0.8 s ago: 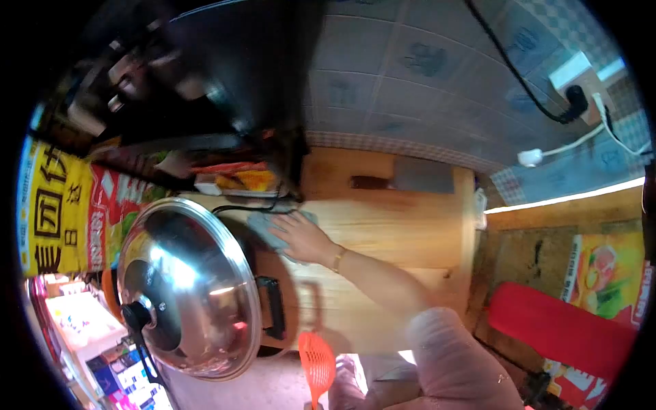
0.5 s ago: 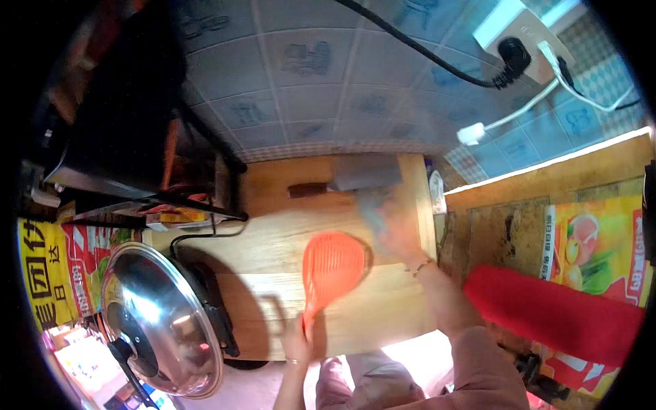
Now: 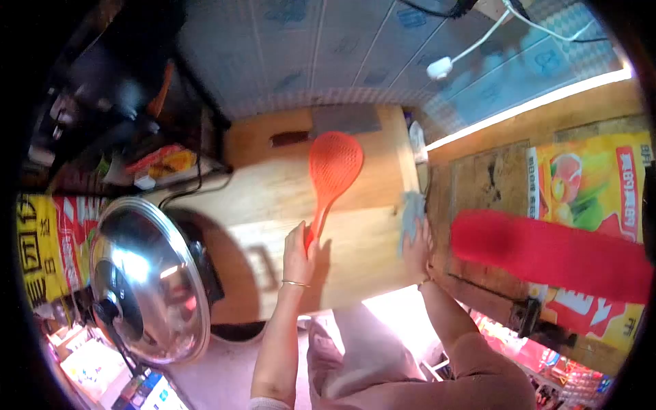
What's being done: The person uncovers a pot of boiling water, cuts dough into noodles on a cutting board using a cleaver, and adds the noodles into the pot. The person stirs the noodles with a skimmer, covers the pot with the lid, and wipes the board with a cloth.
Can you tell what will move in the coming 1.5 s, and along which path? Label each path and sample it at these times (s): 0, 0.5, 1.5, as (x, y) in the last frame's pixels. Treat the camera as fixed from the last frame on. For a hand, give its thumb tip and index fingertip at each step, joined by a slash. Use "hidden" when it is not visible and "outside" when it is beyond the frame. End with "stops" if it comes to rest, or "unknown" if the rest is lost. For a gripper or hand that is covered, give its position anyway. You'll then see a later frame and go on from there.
orange plastic skimmer: (330, 182) (308, 168) (308, 168)
blue-gray cloth: (412, 217) (263, 302) (288, 238)
left hand: (311, 237)/(302, 223) (288, 375)/(289, 372) (265, 392)/(268, 388)
right hand: (402, 236)/(413, 218) (275, 324)/(261, 309) (277, 209)/(280, 213)

